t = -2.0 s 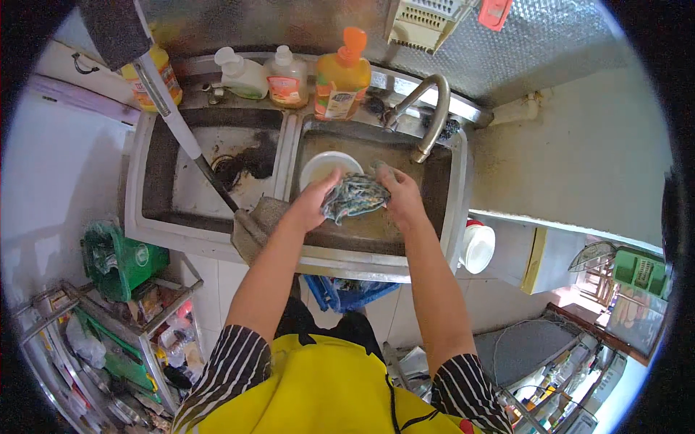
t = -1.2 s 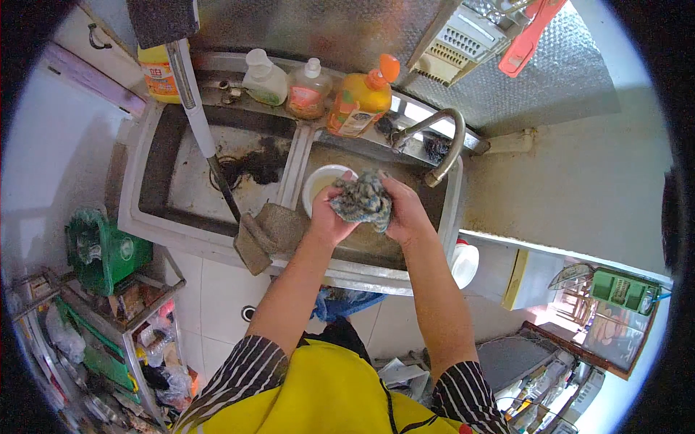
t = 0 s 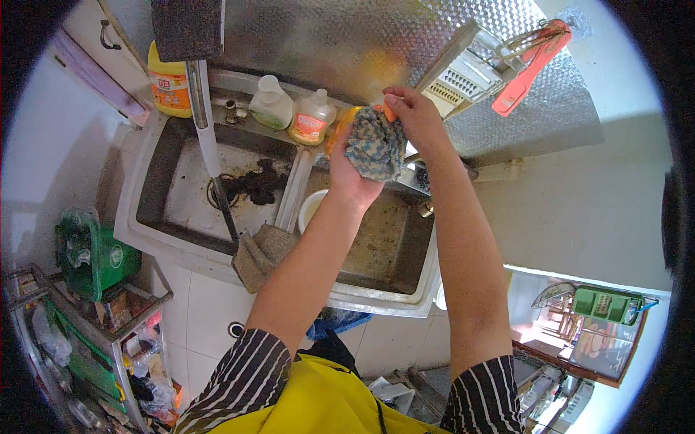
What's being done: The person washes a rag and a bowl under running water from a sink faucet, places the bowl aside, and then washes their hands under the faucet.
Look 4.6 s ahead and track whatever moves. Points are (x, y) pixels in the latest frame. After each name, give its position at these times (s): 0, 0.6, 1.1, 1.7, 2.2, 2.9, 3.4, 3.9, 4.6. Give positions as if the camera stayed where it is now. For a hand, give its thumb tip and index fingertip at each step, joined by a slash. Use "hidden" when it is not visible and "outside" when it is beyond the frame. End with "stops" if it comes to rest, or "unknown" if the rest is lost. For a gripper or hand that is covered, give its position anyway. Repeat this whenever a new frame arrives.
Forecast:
blue-gray knitted rag: (376, 144) (346, 187) (347, 213) (357, 235) (354, 223) (358, 235) (361, 243) (369, 235) (377, 241)
left hand: (349, 126)/(376, 113) (325, 160)/(350, 154) (340, 218)/(352, 215) (341, 213)/(350, 218) (357, 219)/(349, 231) (378, 229)/(373, 237) (366, 208)/(353, 215) (378, 231)/(371, 239) (367, 243)/(368, 236)
right hand: (389, 97)/(388, 94) (379, 153)/(373, 157) (345, 221)/(347, 203) (371, 226)/(376, 222) (356, 226)/(361, 228) (372, 227)/(367, 231) (380, 230)/(367, 235) (372, 226)/(366, 234) (394, 228)/(389, 225)

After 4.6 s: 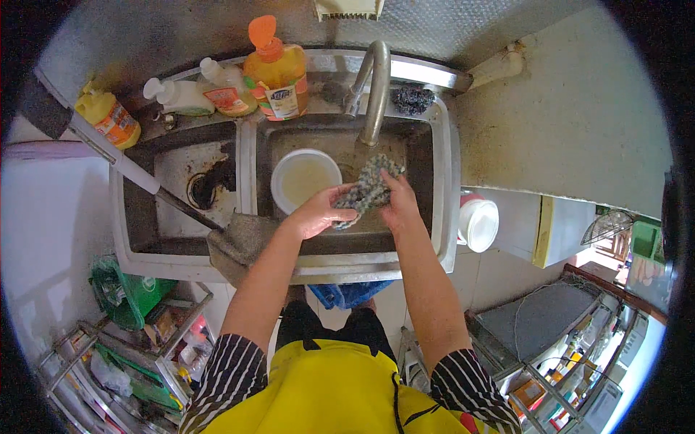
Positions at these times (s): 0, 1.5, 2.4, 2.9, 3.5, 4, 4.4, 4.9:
blue-gray knitted rag: (367, 191) (351, 203) (363, 195) (355, 189) (350, 196) (347, 201) (346, 176) (342, 178)
left hand: (351, 198)/(354, 188) (356, 162)/(352, 177) (359, 170)/(355, 182) (332, 167)/(332, 168) (351, 173)/(357, 182) (338, 161)/(345, 177) (331, 182)/(345, 162) (324, 178)/(331, 169)
right hand: (385, 170)/(380, 167) (359, 178)/(349, 184) (363, 173)/(350, 179) (382, 189)/(379, 179) (358, 177)/(354, 177) (359, 170)/(344, 176) (363, 120)/(367, 113) (339, 105)/(341, 102)

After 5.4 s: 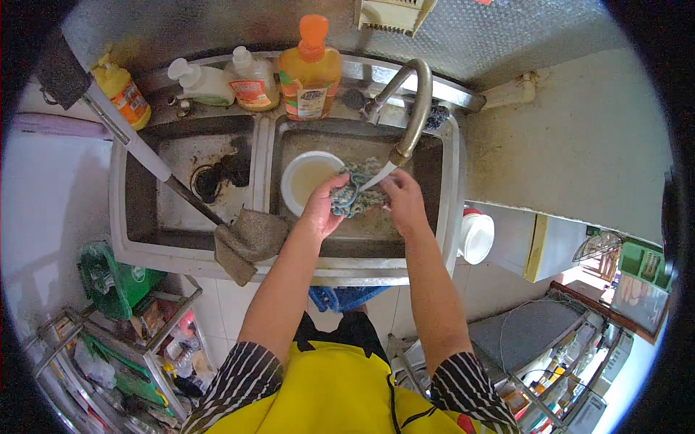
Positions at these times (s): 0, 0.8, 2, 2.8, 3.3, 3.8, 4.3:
blue-gray knitted rag: (357, 189) (348, 194) (359, 188) (360, 184) (349, 187) (339, 190) (358, 174)
left hand: (340, 175)/(349, 176) (324, 172)/(342, 179) (344, 168)/(361, 176) (332, 184)/(338, 165) (341, 164)/(357, 176) (334, 174)/(345, 177) (341, 162)/(357, 177)
right hand: (378, 177)/(375, 175) (371, 174)/(363, 173) (354, 189)/(361, 176) (378, 177)/(375, 165) (351, 176)/(359, 177) (366, 162)/(362, 157) (351, 182)/(359, 179)

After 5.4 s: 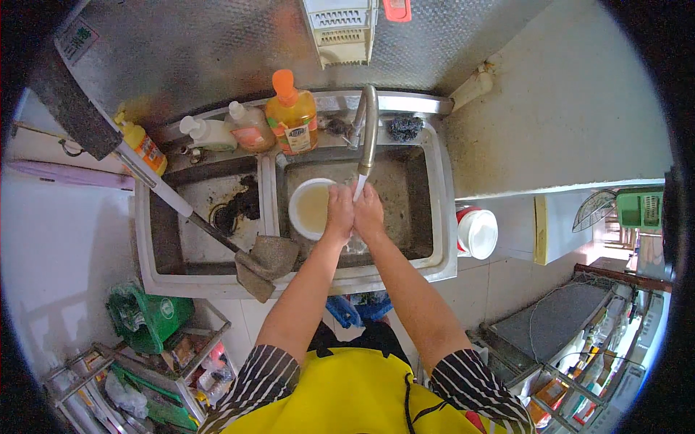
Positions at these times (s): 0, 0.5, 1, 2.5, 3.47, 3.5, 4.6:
blue-gray knitted rag: hidden (355, 196) (351, 195) (357, 212) (359, 205) (359, 205) (362, 196)
left hand: (345, 185)/(350, 184) (335, 192)/(341, 193) (336, 182)/(354, 189) (330, 200)/(339, 196) (344, 185)/(360, 191) (340, 183)/(356, 188) (355, 201)/(354, 196)
right hand: (357, 186)/(356, 188) (371, 180)/(371, 169) (347, 194)/(355, 191) (368, 191)/(364, 189) (354, 185)/(360, 182) (351, 180)/(357, 177) (380, 178)/(383, 176)

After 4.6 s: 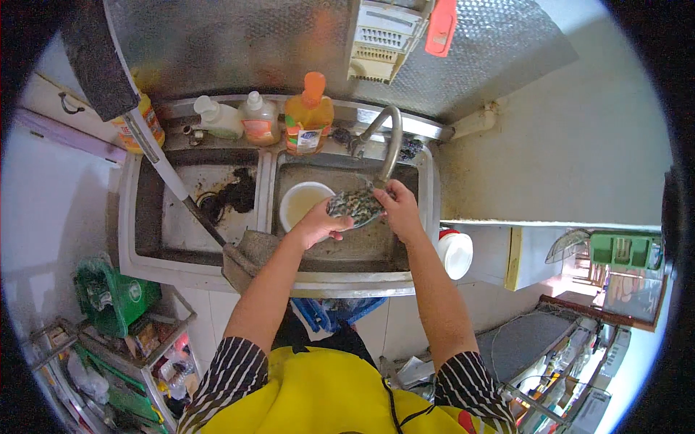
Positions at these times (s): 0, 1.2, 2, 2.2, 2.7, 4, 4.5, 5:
blue-gray knitted rag: (355, 206) hidden hidden hidden (323, 195) (287, 207) (366, 144) (345, 131)
white plastic bowl: (306, 207) (306, 207) (306, 207) (306, 207) (306, 207) (406, 195) (365, 228) (361, 220)
left hand: (349, 209)/(346, 204) (365, 249)/(364, 244) (356, 209)/(351, 202) (357, 204)/(354, 197) (316, 203)/(314, 191) (300, 220)/(297, 205) (361, 162)/(346, 153) (348, 146)/(337, 142)
right hand: (375, 191)/(377, 189) (360, 228)/(350, 202) (357, 211)/(365, 206) (351, 211)/(360, 208) (331, 233)/(339, 233) (424, 237)/(430, 238) (383, 256)/(378, 254) (372, 252)/(366, 249)

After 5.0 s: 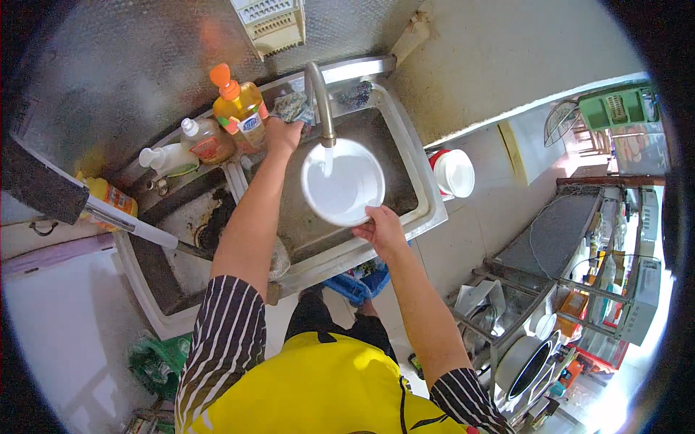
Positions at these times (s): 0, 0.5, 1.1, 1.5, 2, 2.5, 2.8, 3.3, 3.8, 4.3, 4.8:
blue-gray knitted rag: (292, 107) (298, 108) (316, 119) (277, 172) (271, 231) (297, 263) (331, 255) (341, 239) hidden hidden hidden
white plastic bowl: (343, 182) (340, 184) (381, 164) (405, 135) (364, 185) (427, 168) (474, 179) (467, 175) stops
left hand: (302, 120)/(290, 121) (309, 124)/(296, 125) (309, 131)/(301, 109) (287, 183)/(278, 172) (285, 237)/(276, 233) (312, 266)/(297, 259) (346, 258)/(333, 249) (354, 248)/(341, 245) (366, 237)/(363, 232) (345, 190)/(330, 178) (351, 159)/(344, 151)
right hand: (370, 207)/(364, 207) (366, 207)/(359, 207) (395, 183)/(400, 188) (434, 174)/(440, 174) (389, 203)/(387, 196) (439, 197)/(435, 199) (476, 197)/(470, 201) (465, 194)/(459, 198) (374, 248)/(356, 244) (344, 179)/(345, 174) (357, 168)/(358, 154)

